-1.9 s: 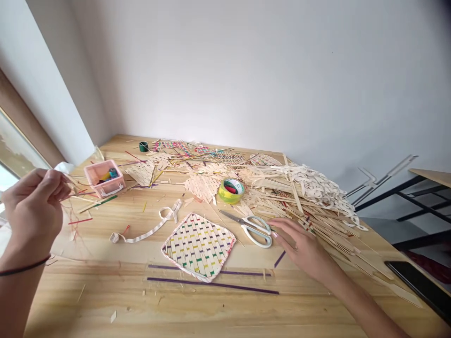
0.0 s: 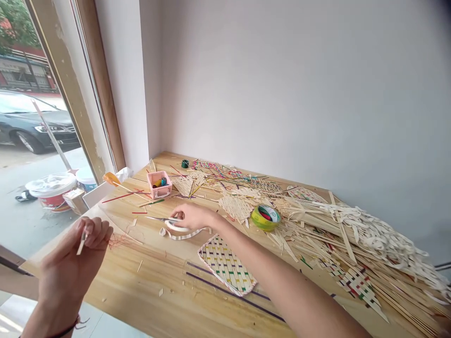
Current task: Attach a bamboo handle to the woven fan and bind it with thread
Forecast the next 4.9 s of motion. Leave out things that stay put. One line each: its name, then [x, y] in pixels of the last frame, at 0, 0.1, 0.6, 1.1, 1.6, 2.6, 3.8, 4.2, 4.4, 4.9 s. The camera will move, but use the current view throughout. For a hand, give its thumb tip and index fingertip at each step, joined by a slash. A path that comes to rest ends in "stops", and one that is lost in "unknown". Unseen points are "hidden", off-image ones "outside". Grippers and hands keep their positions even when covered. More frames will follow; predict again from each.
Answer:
white-handled scissors: [171, 223] [178, 216] [182, 213] stops
red thread with small bamboo winder: [83, 238] [84, 234] [163, 209] [184, 214] [230, 225] [230, 229] [219, 230] [232, 237] [233, 235] [227, 245]
left hand: [94, 219]/[84, 238] [94, 215]/[87, 230] [163, 198]/[162, 208] [183, 194]/[180, 198] [233, 228]/[222, 236] [226, 230]/[224, 230] [225, 221]/[216, 222] [227, 239]/[220, 243] [226, 233]/[219, 235] [233, 237]/[226, 246]
right hand: [169, 228]/[169, 223] [175, 222]/[175, 217] [174, 202]/[168, 208] [186, 222]/[181, 232] [253, 216]/[243, 226] [258, 228]/[255, 239] [228, 262]/[228, 273] [253, 232]/[245, 239] [247, 243]/[242, 255] [236, 244]/[233, 253]

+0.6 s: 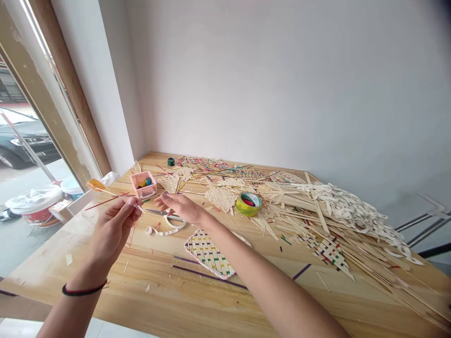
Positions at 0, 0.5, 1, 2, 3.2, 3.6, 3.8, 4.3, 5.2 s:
red thread with small bamboo winder: [138, 208] [162, 210] [207, 215] [210, 220] [199, 221] [213, 227] [212, 225] [207, 234] [215, 234]
left hand: [136, 198]/[138, 208] [157, 192]/[157, 196] [208, 217]/[201, 226] [206, 221]/[205, 222] [203, 213]/[196, 214] [208, 229]/[204, 234] [207, 224]/[202, 227] [211, 226]/[205, 235] [212, 232]/[208, 238]
right hand: [155, 201]/[152, 207] [163, 218]/[162, 228] [228, 204]/[222, 214] [236, 215]/[235, 225] [209, 250]/[210, 260] [230, 219]/[224, 227] [223, 230]/[219, 241] [216, 232]/[214, 242] [223, 224]/[219, 233]

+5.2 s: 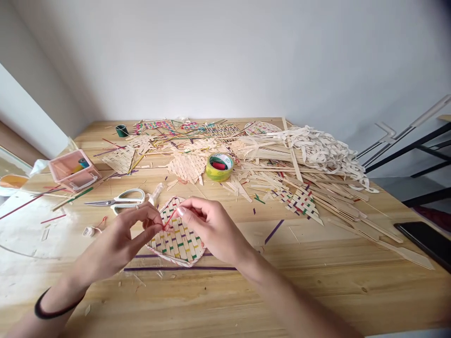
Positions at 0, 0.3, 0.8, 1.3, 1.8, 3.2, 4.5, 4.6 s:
red thread with small bamboo winder: [166, 225] [156, 218] [163, 223] [162, 230] [154, 221] [163, 228] [161, 222] [162, 223]
left hand: [163, 222]/[160, 230] [157, 211]/[157, 218] [163, 217]/[160, 227] [162, 225]/[160, 233] [153, 215]/[154, 223] [159, 223]/[160, 230] [162, 217]/[161, 220] [163, 217]/[162, 220]
right hand: [173, 211]/[171, 223] [147, 253]/[153, 268] [162, 229]/[164, 243] [166, 221]/[167, 231] [154, 235]/[153, 245] [170, 218]/[166, 229] [164, 234]/[168, 252] [163, 235]/[166, 253]

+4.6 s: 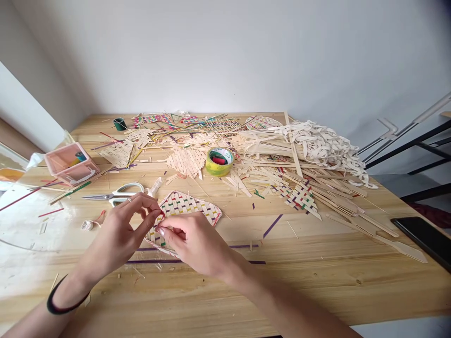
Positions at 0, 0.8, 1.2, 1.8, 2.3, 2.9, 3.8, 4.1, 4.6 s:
red thread with small bamboo winder: [160, 217] [159, 215] [159, 217] [161, 217] [162, 218] [161, 212] [160, 221] [171, 236] [160, 213]
left hand: [161, 211]/[160, 214] [159, 210]/[158, 217] [159, 211]/[158, 218] [159, 215]/[155, 219] [163, 218]/[163, 220] [158, 215]/[160, 213] [158, 221]/[158, 222] [161, 235]/[170, 243] [157, 217]/[155, 221]
right hand: [161, 229]/[165, 247] [167, 226]/[175, 241] [164, 223]/[169, 241] [167, 219]/[161, 230] [167, 222]/[174, 239] [166, 223]/[164, 234] [162, 226]/[174, 239] [169, 227]/[177, 239] [164, 225]/[161, 238]

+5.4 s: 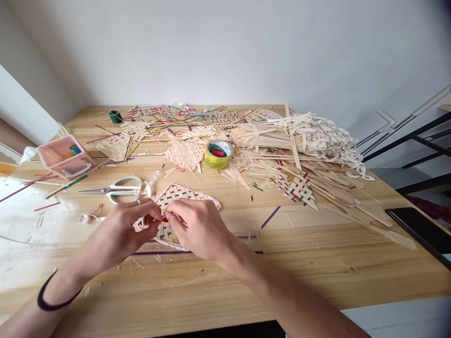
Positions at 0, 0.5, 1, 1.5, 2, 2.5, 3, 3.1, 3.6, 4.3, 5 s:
red thread with small bamboo winder: [164, 219] [156, 206] [160, 210] [157, 206] [161, 210] [166, 219] [159, 205] [158, 204] [162, 210] [161, 206] [153, 200]
left hand: [158, 219]/[161, 225] [154, 207]/[152, 211] [158, 213]/[158, 213] [156, 205]/[156, 206] [158, 212]/[159, 213] [159, 220]/[163, 223] [155, 207]/[155, 209] [155, 206]/[155, 208] [154, 213]/[157, 217] [166, 208]/[163, 209] [157, 201]/[159, 204]
right hand: [169, 212]/[170, 225] [158, 217]/[159, 232] [164, 216]/[168, 231] [161, 216]/[160, 232] [165, 216]/[172, 233] [170, 213]/[173, 225] [165, 212]/[162, 221] [163, 212]/[159, 218] [170, 210]/[171, 218] [166, 210]/[160, 218] [165, 209]/[160, 214]

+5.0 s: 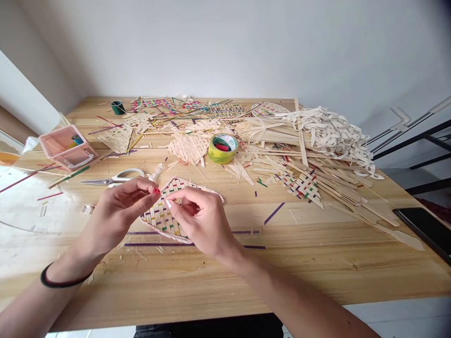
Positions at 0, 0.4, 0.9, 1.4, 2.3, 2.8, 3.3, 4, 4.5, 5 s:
red thread with small bamboo winder: [156, 192] [163, 204] [171, 204] [165, 202] [164, 201] [149, 183] [151, 186] [173, 216] [154, 190] [163, 203]
left hand: [161, 194]/[162, 197] [167, 205]/[166, 211] [170, 202]/[170, 213] [168, 204]/[165, 216] [165, 202]/[158, 213] [152, 182]/[148, 194] [150, 185]/[150, 196] [172, 216]/[169, 229] [152, 195]/[151, 201] [166, 204]/[162, 215]
right hand: [169, 202]/[163, 207] [168, 206]/[164, 203] [172, 201]/[167, 205] [165, 203]/[167, 204] [169, 202]/[167, 200] [181, 166]/[183, 164] [193, 143]/[191, 148] [180, 194]/[182, 200] [191, 195]/[188, 196] [243, 166]/[235, 150]

